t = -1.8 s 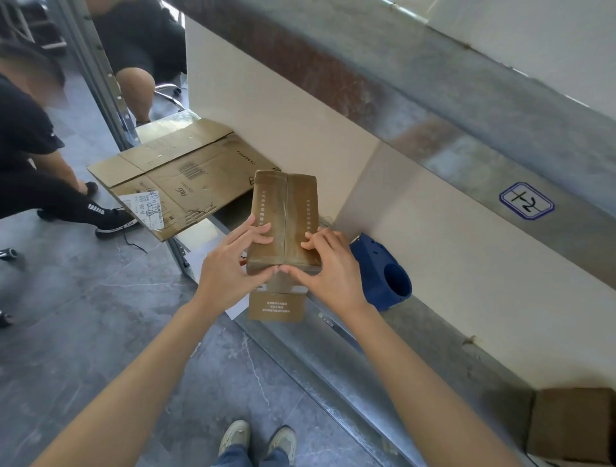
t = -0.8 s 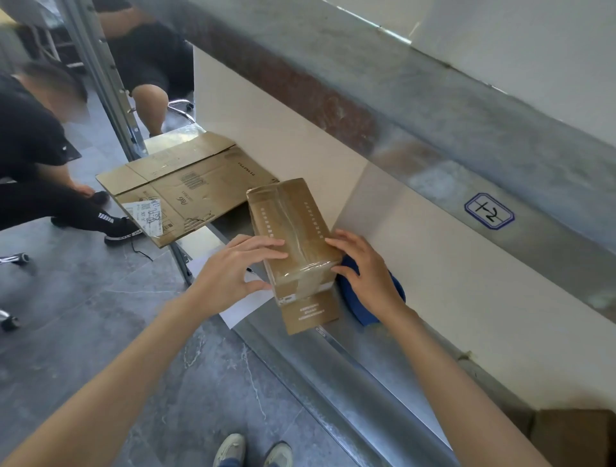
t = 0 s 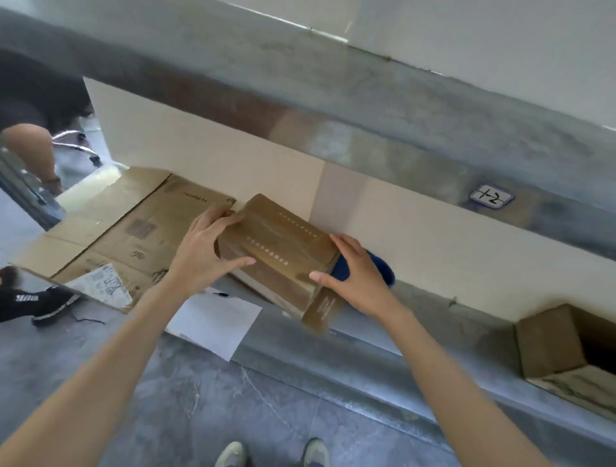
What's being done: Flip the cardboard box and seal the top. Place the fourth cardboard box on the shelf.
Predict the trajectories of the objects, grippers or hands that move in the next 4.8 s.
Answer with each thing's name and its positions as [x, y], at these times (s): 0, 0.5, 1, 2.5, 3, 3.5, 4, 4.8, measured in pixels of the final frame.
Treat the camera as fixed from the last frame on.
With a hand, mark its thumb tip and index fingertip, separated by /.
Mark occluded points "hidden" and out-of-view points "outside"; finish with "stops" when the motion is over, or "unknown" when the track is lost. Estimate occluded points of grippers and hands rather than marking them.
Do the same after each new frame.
small brown cardboard box with white lettering: [280, 256] [272, 255] [272, 252] [275, 255] [277, 257] [270, 249] [268, 255] [274, 269]
left hand: [254, 259]/[244, 217] [256, 270]/[239, 230] [257, 273]/[254, 214] [238, 275]/[232, 224] [233, 284]/[225, 246] [225, 280]/[216, 224] [222, 271]/[211, 225] [226, 286]/[222, 229]
right hand: [313, 272]/[331, 232] [279, 260]/[334, 233] [269, 277]/[322, 232] [287, 291]/[333, 243] [301, 305]/[330, 273] [305, 289]/[336, 263] [310, 293]/[339, 256] [332, 271]/[355, 256]

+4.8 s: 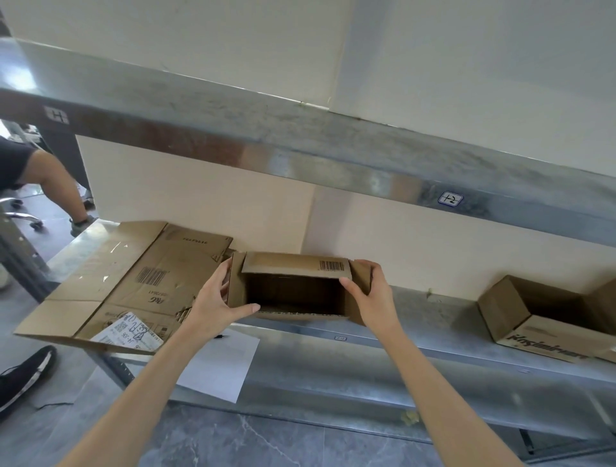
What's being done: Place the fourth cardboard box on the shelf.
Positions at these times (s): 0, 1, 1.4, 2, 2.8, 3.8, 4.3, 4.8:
small brown cardboard box with white lettering: [295, 285] [297, 295] [299, 296] [289, 267] [334, 244] [453, 290] [463, 296] [463, 296]
left hand: [259, 307]/[246, 259] [271, 329]/[246, 263] [274, 332]/[250, 264] [266, 293]/[244, 243] [307, 254]/[288, 205] [453, 295]/[442, 258] [452, 291]/[445, 257] [376, 265]/[364, 233]
right hand: [342, 278]/[356, 263] [349, 261]/[356, 257] [350, 256]/[355, 258] [328, 262]/[337, 245] [370, 261]/[395, 225] [510, 303]/[521, 273] [530, 285]/[527, 270] [447, 267]/[455, 241]

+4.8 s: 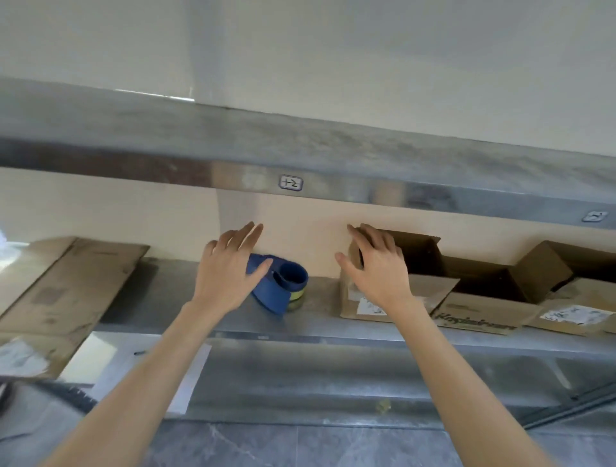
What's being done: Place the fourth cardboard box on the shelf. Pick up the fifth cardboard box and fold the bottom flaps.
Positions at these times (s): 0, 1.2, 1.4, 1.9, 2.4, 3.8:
Procter & Gamble cardboard box: [53, 300] [53, 300] [53, 300] [45, 310] [37, 282] [111, 260]
left hand: [268, 259]/[256, 228] [0, 287]/outside [2, 290]/outside [11, 295]/outside outside [82, 249]/[42, 208]
right hand: [340, 253]/[352, 226] [71, 290]/[111, 262] [66, 302]/[113, 270] [76, 310]/[122, 270] [85, 278]/[137, 231] [127, 260]/[172, 203]

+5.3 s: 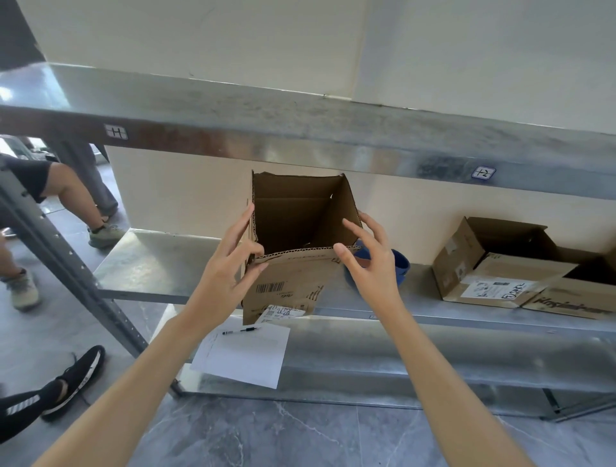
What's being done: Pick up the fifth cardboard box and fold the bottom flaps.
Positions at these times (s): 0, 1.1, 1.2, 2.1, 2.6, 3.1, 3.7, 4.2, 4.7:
Procter & Gamble cardboard box: [298, 248] [270, 262] [271, 261] [259, 259] [259, 262] [258, 259] [257, 258] [252, 216] [260, 240]
left hand: [265, 263]/[267, 254] [240, 281]/[241, 273] [240, 275]/[242, 265] [232, 249]/[227, 239] [235, 247]/[217, 233] [241, 250]/[222, 194] [236, 247]/[238, 221] [226, 222]/[221, 185] [242, 217]/[239, 188]
right hand: [337, 244]/[342, 222] [303, 219]/[303, 200] [312, 221]/[305, 206] [294, 244]/[293, 246] [293, 244]/[298, 260] [287, 246]/[307, 197] [280, 246]/[289, 225] [287, 223]/[297, 193] [293, 215]/[302, 193]

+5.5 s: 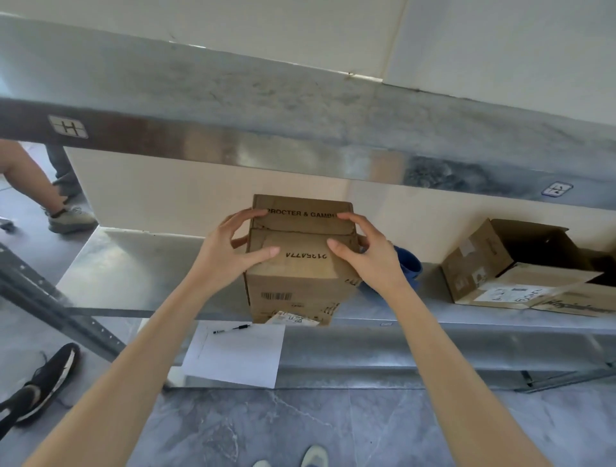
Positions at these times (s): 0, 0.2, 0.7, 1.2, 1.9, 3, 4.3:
Procter & Gamble cardboard box: [300, 260] [294, 291] [303, 284] [305, 286] [307, 287] [306, 287] [301, 288]
left hand: [277, 250]/[269, 211] [273, 276]/[263, 240] [281, 272]/[271, 238] [284, 277]/[274, 243] [282, 272]/[274, 236] [251, 328]/[252, 299] [275, 271]/[274, 242]
right hand: [329, 237]/[337, 215] [320, 260]/[326, 237] [329, 258]/[334, 237] [323, 266]/[333, 242] [326, 260]/[334, 236] [314, 276]/[314, 249] [304, 275]/[306, 239]

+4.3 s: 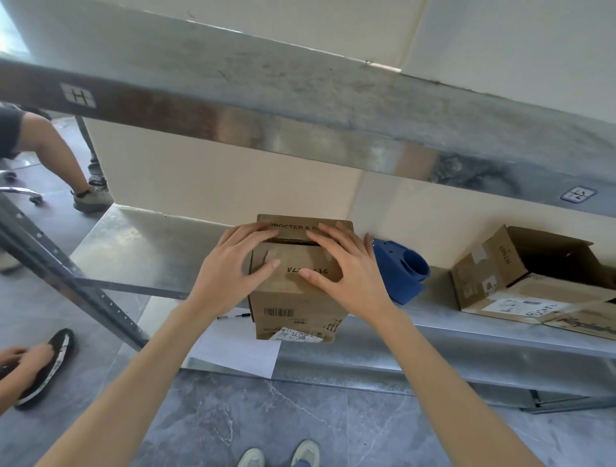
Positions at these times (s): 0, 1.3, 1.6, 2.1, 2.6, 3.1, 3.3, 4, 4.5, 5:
Procter & Gamble cardboard box: [300, 278] [305, 252] [304, 243] [309, 236] [316, 237] [315, 237] [314, 244] [316, 238] [318, 276] [322, 289]
left hand: [275, 258]/[277, 230] [280, 240]/[276, 209] [279, 224]/[276, 195] [286, 215]/[280, 181] [288, 246]/[276, 206] [293, 223]/[284, 186] [293, 214]/[288, 183] [290, 196]/[284, 167] [307, 223]/[299, 194] [311, 230]/[303, 228]
right hand: [303, 264]/[310, 229] [329, 247]/[345, 217] [327, 227]/[342, 200] [339, 220]/[351, 192] [345, 242]/[357, 210] [346, 220]/[357, 192] [347, 209]/[357, 188] [350, 195]/[360, 174] [345, 212]/[357, 188] [363, 242]/[362, 229]

